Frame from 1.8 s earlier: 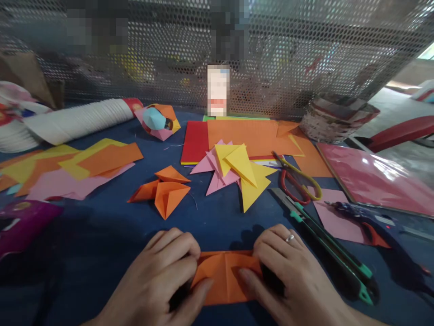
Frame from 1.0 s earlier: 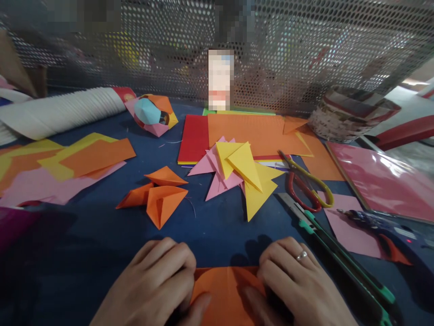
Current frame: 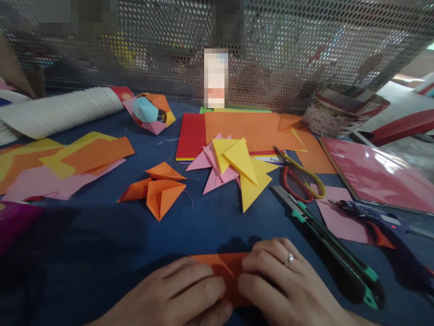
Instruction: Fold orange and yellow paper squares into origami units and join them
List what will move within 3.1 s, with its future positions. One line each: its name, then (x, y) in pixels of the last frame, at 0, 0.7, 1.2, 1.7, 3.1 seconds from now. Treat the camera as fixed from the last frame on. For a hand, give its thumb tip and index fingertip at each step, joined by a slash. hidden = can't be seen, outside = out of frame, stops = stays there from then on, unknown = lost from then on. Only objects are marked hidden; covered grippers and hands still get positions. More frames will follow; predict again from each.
left hand: (225, 300)/(230, 301) outside outside outside outside
right hand: (252, 280)/(241, 291) outside outside/(251, 321) outside/(265, 325) outside

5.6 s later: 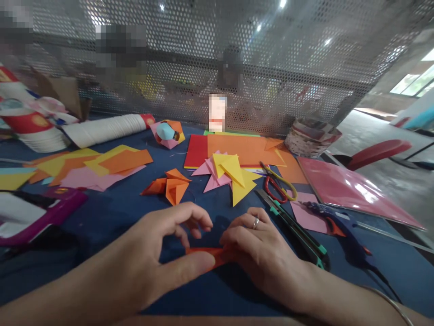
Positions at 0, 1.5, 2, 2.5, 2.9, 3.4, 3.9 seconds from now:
right hand: (228, 243)/(224, 250) (244, 241)/(237, 252) (226, 258)/(232, 261) (224, 241)/(234, 250) stops

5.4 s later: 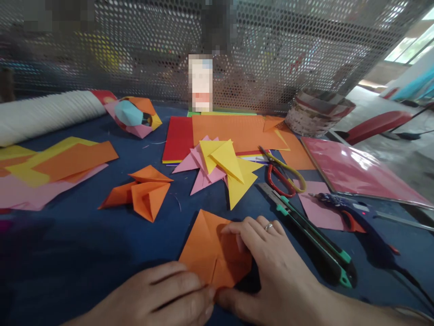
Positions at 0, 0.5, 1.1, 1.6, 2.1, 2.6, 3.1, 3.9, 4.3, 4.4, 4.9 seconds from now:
right hand: (219, 293)/(224, 240) (248, 271)/(229, 235) (260, 263)/(236, 250) (245, 275)/(224, 292) outside (229, 325)/outside outside (222, 323)/(210, 322) (212, 318)/(209, 320) (210, 317)/(206, 318) (212, 320)/(206, 319)

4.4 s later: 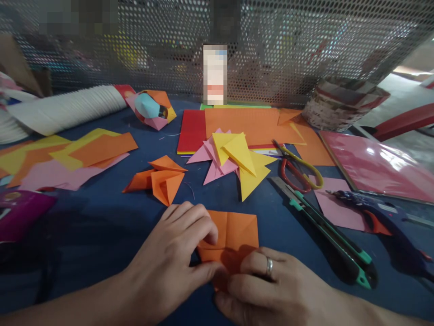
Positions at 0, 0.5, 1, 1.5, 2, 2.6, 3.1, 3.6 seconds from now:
left hand: (210, 253)/(209, 249) (218, 254)/(207, 243) (205, 238)/(194, 226) (207, 325)/(225, 299) outside/(228, 307) (209, 319)/(231, 304) (213, 322)/(230, 300) (214, 318)/(236, 301)
right hand: (223, 297)/(219, 297) (225, 300)/(219, 298) (226, 303)/(223, 301) (251, 257)/(237, 261) (238, 263)/(241, 262) (232, 261)/(243, 269) stops

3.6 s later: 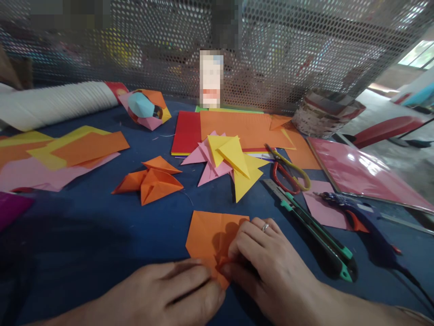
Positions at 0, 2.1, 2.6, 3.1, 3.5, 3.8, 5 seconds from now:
left hand: (209, 317)/(229, 300) (209, 301)/(221, 301) unknown
right hand: (226, 259)/(237, 265) (261, 247)/(234, 232) (235, 282)/(224, 291) (223, 283)/(213, 285) (223, 282)/(220, 290) (230, 287)/(232, 296) (250, 229)/(235, 213)

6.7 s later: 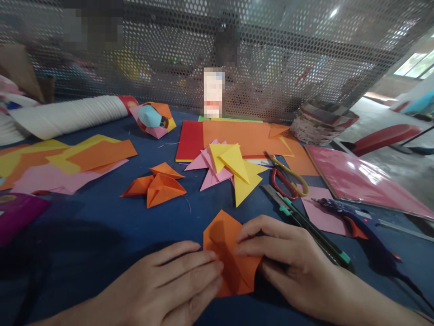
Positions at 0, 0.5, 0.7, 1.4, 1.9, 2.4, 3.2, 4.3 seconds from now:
left hand: (210, 321)/(223, 285) (215, 296)/(221, 284) (216, 298)/(226, 288) (221, 319)/(229, 299) (221, 316)/(228, 303) (221, 315)/(239, 292) outside/(235, 295) (222, 310)/(235, 294)
right hand: (264, 251)/(234, 254) (243, 276)/(235, 281) (252, 267)/(235, 279) (230, 261)/(241, 266) (225, 254)/(235, 258) (225, 255)/(234, 259) (230, 257)/(237, 239) (253, 246)/(240, 225)

